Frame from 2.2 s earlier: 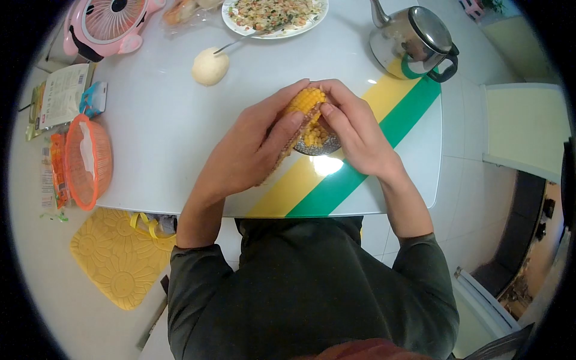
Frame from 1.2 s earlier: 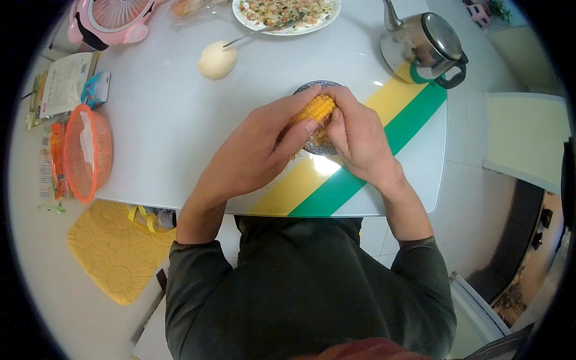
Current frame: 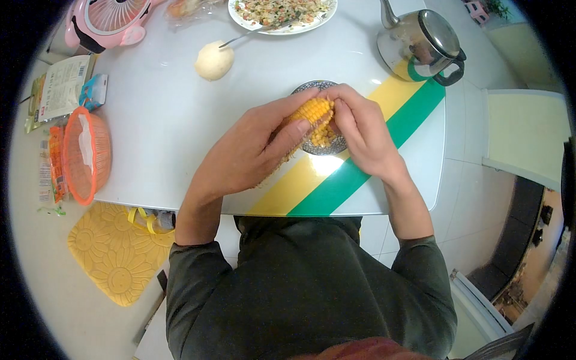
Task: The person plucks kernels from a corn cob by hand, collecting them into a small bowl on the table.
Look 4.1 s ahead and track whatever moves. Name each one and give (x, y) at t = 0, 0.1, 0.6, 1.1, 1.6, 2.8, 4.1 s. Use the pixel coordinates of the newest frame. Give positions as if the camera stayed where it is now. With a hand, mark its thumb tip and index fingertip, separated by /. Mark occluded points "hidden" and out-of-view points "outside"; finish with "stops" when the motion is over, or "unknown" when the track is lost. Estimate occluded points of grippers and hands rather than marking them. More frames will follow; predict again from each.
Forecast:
yellow corn cob: (304, 120) (305, 121) (301, 120) (268, 117) (266, 115) (317, 106) (319, 114)
left hand: (304, 125)/(316, 95) (306, 126)/(317, 96) (300, 120)/(313, 92) (267, 91)/(283, 74) (264, 88)/(281, 68) (324, 90)/(329, 56) (322, 129)/(330, 75)
right hand: (334, 103)/(320, 99) (336, 103)/(321, 101) (332, 108)/(316, 100) (333, 107)/(320, 89) (317, 125)/(311, 115) (355, 95)/(339, 99) (338, 116)/(327, 107)

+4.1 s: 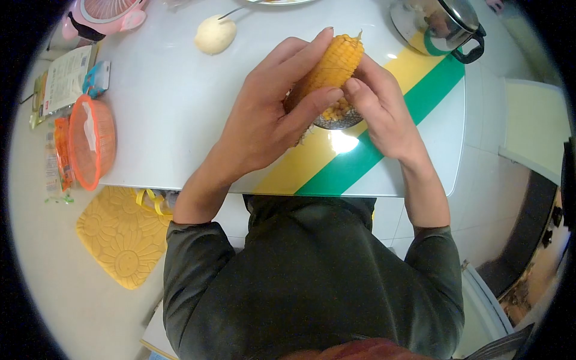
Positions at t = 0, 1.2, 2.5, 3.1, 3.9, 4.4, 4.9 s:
right hand: (347, 82)/(335, 73) (344, 80)/(328, 71) (339, 84)/(327, 75) (341, 80)/(329, 72) (350, 76)/(328, 73) (351, 79)/(332, 72) (355, 66)/(340, 87)

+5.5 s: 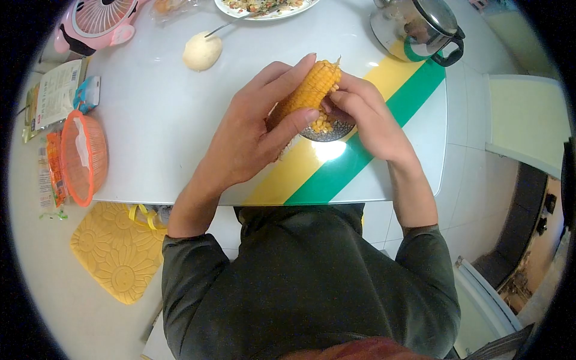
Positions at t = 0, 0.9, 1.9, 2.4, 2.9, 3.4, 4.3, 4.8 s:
yellow corn cob: (303, 97) (303, 97) (298, 104) (294, 102) (281, 105) (282, 109) (289, 101) (289, 99)
left hand: (313, 113)/(315, 57) (305, 116)/(318, 61) (301, 116)/(319, 68) (296, 112)/(310, 66) (278, 99)/(296, 68) (286, 102)/(299, 66) (294, 113)/(306, 67) (299, 117)/(309, 64)
right hand: (334, 88)/(319, 98) (340, 77)/(329, 101) (344, 83)/(338, 104) (340, 94)/(334, 108) (330, 97)/(325, 98) (326, 93)/(320, 81) (319, 100)/(320, 82) (338, 79)/(317, 78)

